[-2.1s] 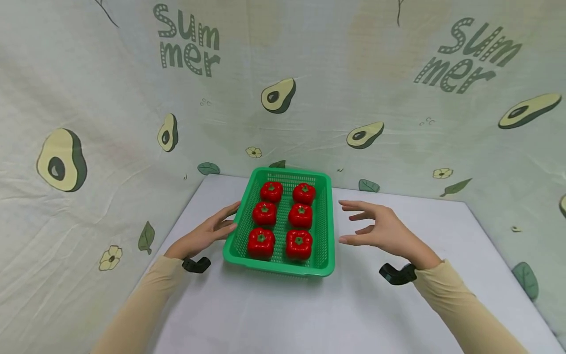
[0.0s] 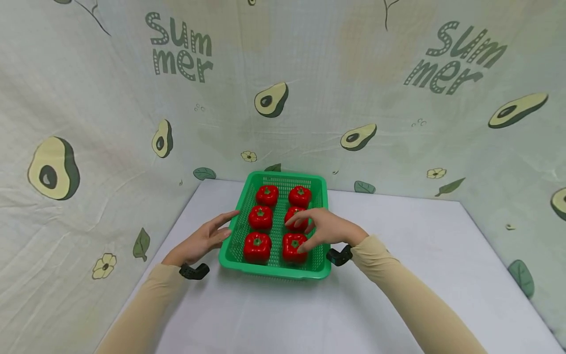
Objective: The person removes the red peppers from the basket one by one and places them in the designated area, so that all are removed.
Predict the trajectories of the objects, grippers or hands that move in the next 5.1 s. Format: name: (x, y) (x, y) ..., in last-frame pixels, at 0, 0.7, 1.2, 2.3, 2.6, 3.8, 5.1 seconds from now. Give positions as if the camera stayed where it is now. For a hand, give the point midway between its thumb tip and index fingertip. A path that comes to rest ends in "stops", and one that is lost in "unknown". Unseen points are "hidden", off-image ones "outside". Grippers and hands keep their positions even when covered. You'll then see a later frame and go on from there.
red bell pepper: (295, 248) (295, 247) (293, 247) (299, 240) (304, 234) (345, 192) (353, 203)
right hand: (293, 241) (290, 247) (289, 248) (293, 241) (299, 234) (345, 187) (355, 197)

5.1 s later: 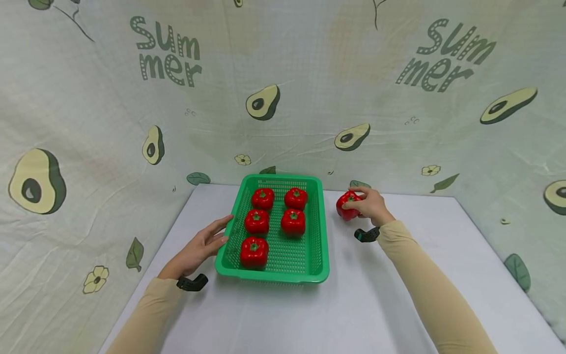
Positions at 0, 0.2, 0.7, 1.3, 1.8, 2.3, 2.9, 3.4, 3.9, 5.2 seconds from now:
right hand: (350, 197) (352, 198) (350, 200) (349, 203) (349, 202) (354, 194) (340, 184) (327, 186) (311, 195) (287, 216)

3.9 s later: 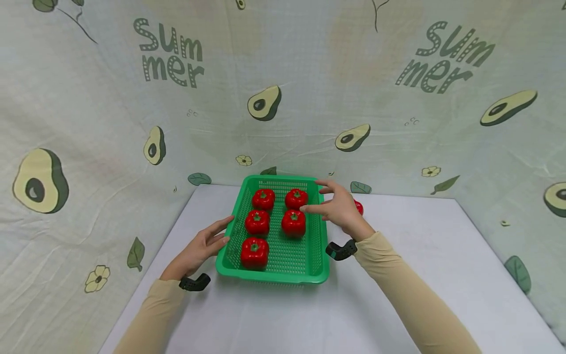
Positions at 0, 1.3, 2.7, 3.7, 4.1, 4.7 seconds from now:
red bell pepper: (294, 223) (293, 223) hidden (295, 211) (301, 205) (321, 193)
right hand: (311, 195) (287, 216) unknown

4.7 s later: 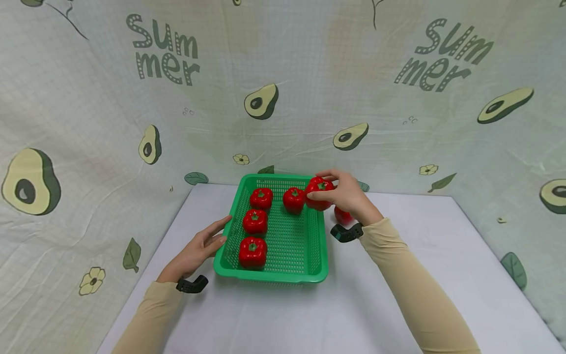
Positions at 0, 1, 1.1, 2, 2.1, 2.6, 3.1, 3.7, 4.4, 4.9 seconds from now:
red bell pepper: (319, 193) (363, 189) (367, 190) (382, 205) (382, 207) (378, 215) stops
right hand: (315, 186) (364, 177) (369, 179) (386, 196) (385, 198) (381, 206) (380, 207) (378, 206) (380, 207) (387, 202)

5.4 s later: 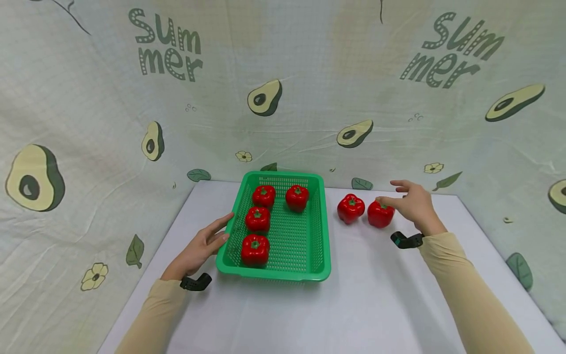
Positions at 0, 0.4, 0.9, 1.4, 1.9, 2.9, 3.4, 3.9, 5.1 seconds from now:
right hand: (390, 192) (379, 185) (353, 177) (330, 180) (312, 178) (298, 177) (295, 183) (290, 189) (295, 192)

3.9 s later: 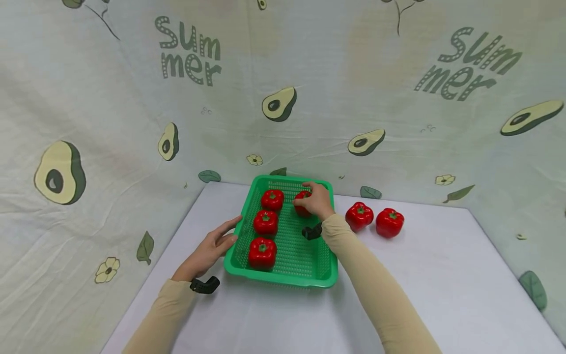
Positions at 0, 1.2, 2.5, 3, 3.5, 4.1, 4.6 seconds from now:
red bell pepper: (303, 204) (306, 203) (308, 193) (310, 194) (319, 193) (352, 187) (368, 186)
right hand: (300, 194) (305, 197) (304, 187) (307, 185) (318, 184) (353, 177) (370, 176)

